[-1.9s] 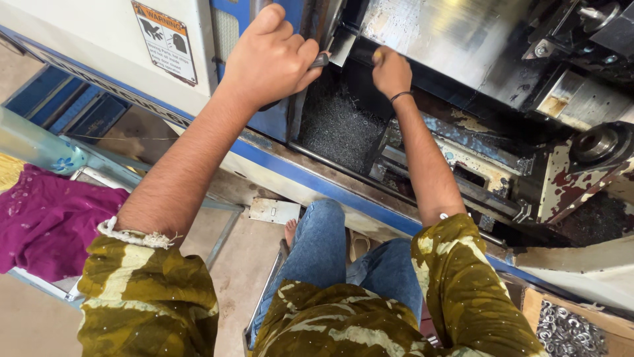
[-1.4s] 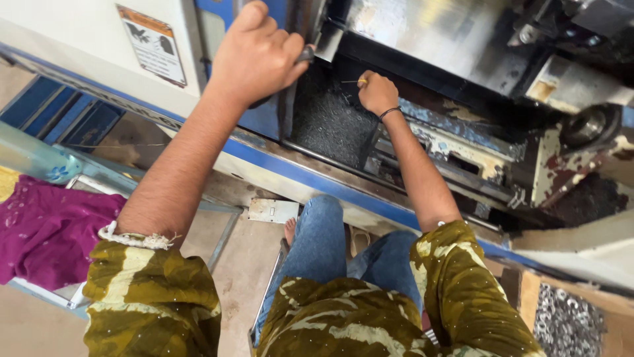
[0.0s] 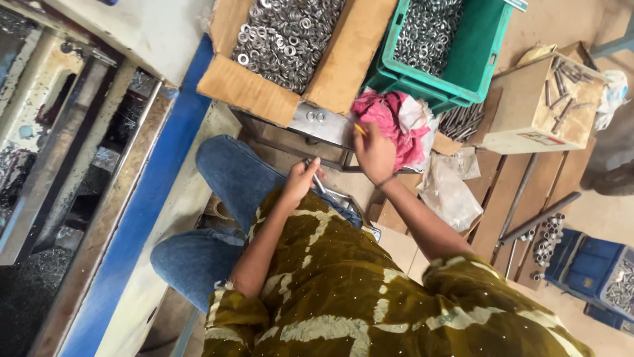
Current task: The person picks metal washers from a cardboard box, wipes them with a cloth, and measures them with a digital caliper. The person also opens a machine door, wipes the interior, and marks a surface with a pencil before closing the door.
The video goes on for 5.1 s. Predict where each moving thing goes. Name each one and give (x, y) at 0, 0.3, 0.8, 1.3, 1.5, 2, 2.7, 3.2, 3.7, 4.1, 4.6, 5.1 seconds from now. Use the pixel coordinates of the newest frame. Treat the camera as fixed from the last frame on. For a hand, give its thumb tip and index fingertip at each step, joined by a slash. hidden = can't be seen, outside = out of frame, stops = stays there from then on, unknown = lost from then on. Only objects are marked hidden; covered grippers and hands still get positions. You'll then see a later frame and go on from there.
pink and white cloth: (396, 124) (403, 126) (385, 118) (287, 146) (305, 139) (321, 163) (302, 157) (287, 162) (316, 157) (395, 122) stops
short steel rod: (315, 178) (307, 173) (296, 177) (296, 191) (295, 188) (304, 175) hidden hidden (282, 172) (287, 171) (289, 171) (281, 175)
small metal washer: (321, 117) (321, 117) (321, 117) (321, 117) (321, 117) (321, 117) (321, 117) (321, 117) (321, 117) (321, 117) (311, 127) (302, 138)
left hand: (316, 157)/(321, 170) (303, 154)/(311, 164) (300, 150)/(307, 166) (280, 153)/(297, 152) (284, 148)/(298, 163) (308, 156)/(313, 160) (299, 158)/(307, 158) (281, 157)/(293, 151) (268, 152)/(286, 152) (271, 150)/(288, 149) (273, 149)/(289, 148) (266, 151)/(281, 152)
right hand: (356, 132)/(363, 127) (355, 123)/(364, 108) (403, 126)/(398, 119) (295, 159)/(297, 149) (289, 158)/(293, 159) (303, 166)/(301, 149) (297, 167)/(292, 159) (285, 163)/(277, 146) (316, 146)/(316, 162) (377, 116)/(383, 107) (313, 136)/(319, 113) (312, 136)/(303, 134)

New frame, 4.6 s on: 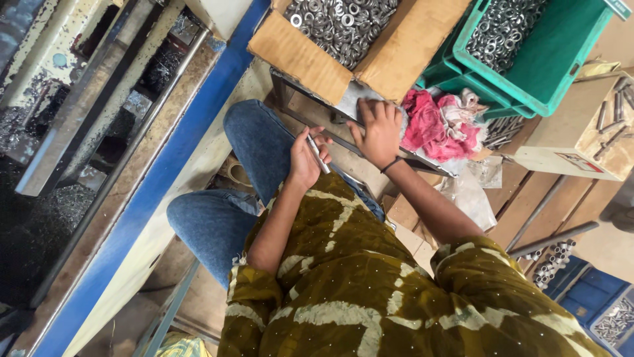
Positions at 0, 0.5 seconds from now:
small metal washer: (351, 111) (339, 123)
right hand: (350, 123)/(361, 99) (349, 123)/(340, 119)

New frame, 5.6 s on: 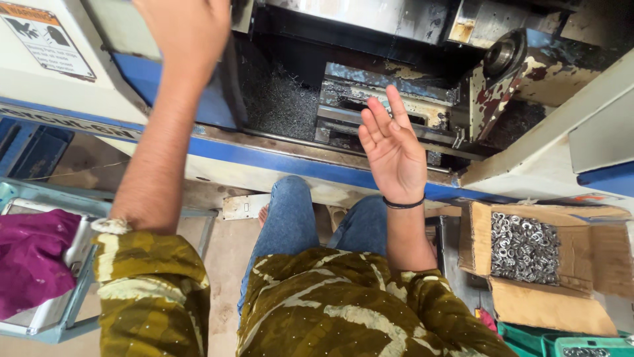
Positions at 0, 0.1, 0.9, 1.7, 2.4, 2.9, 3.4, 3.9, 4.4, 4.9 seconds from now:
short steel rod: hidden hidden hidden (579, 165) (579, 168) (582, 167) (435, 270) (394, 276) stops
blue sliding machine door: (163, 64) (165, 58) (347, 27) (447, 25) (437, 26) (433, 21) (428, 109) stops
left hand: outside/(213, 2) outside/(239, 3) (551, 127)/(519, 120) (602, 169)/(578, 162) (602, 174)/(576, 164) (599, 178)/(578, 169) (451, 248)/(444, 257) (411, 259)/(406, 268) (417, 261)/(406, 269) (416, 261)/(406, 270)
right hand: (394, 126)/(393, 90) (401, 128)/(403, 96) (538, 196)/(555, 196) outside outside outside (471, 296)/(481, 294) (466, 322)/(468, 331) (473, 322)/(468, 329) (471, 321)/(476, 325)

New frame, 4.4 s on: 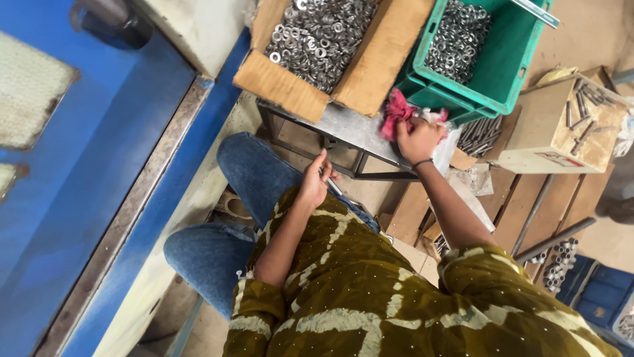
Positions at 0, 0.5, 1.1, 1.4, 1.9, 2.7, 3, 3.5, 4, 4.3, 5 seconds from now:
pink and white cloth: (404, 114) (403, 112) (354, 150) (332, 149) (333, 162) (324, 158) (321, 157) (415, 121) (406, 130) (413, 126) (413, 126)
short steel rod: (331, 183) (331, 182) (333, 179) hidden hidden hidden (323, 183) (314, 176) (314, 171) (316, 168) (311, 176)
left hand: (322, 151)/(326, 166) (321, 149)/(327, 165) (322, 149)/(340, 152) (319, 156)/(333, 155) (324, 168)/(331, 161) (316, 164)/(320, 153) (313, 158)/(323, 152) (300, 152)/(313, 148) (309, 157)/(310, 148) (311, 157)/(312, 147) (297, 150)/(312, 153)
right hand: (401, 120)/(406, 126) (401, 115)/(407, 112) (362, 155)/(357, 149) (337, 155)/(335, 150) (321, 174)/(315, 158) (322, 185)/(301, 154) (328, 163)/(316, 155) (396, 130)/(402, 115) (402, 124)/(409, 109) (370, 144)/(359, 137) (329, 133)/(330, 119)

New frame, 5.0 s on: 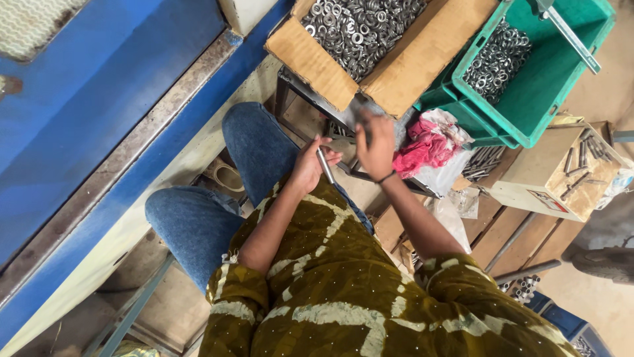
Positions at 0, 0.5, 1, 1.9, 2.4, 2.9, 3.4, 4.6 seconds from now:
green digital caliper: (560, 25) (560, 25) (560, 25) (560, 25) (560, 25) (560, 25) (560, 25) (369, 123)
left hand: (317, 137)/(331, 143) (327, 145)/(333, 137) (331, 140)/(337, 144) stops
right hand: (357, 127)/(361, 113) (361, 119)/(365, 106) (350, 131)/(360, 116) (343, 144)/(341, 138) (345, 144)/(340, 139) (346, 143)/(342, 140) (417, 138)/(406, 138) (380, 143)/(387, 149)

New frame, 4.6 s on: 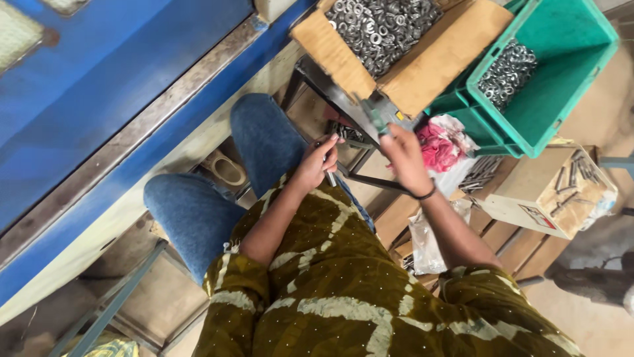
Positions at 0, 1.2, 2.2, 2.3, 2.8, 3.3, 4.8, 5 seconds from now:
short steel rod: (327, 169) (214, 270) (221, 270) (222, 269) (217, 282) (180, 322) (179, 276) (175, 281)
green digital caliper: (376, 119) (235, 198) (242, 197) (240, 196) (222, 214) (144, 252) (184, 221) (187, 213)
small metal washer: (340, 139) (223, 241) (225, 237) (226, 237) (219, 252) (164, 299) (178, 258) (174, 263)
left hand: (332, 136)/(338, 143) (219, 247)/(222, 243) (231, 244)/(224, 242) (233, 243)/(225, 241) (230, 256)/(212, 249) (180, 303)/(161, 298) (184, 267)/(172, 253) (180, 269)/(165, 257)
right hand: (381, 142)/(387, 149) (261, 203)/(260, 180) (263, 202)/(270, 178) (263, 201)/(271, 179) (248, 212)/(250, 189) (177, 236)/(169, 213) (214, 212)/(221, 198) (218, 208)/(224, 195)

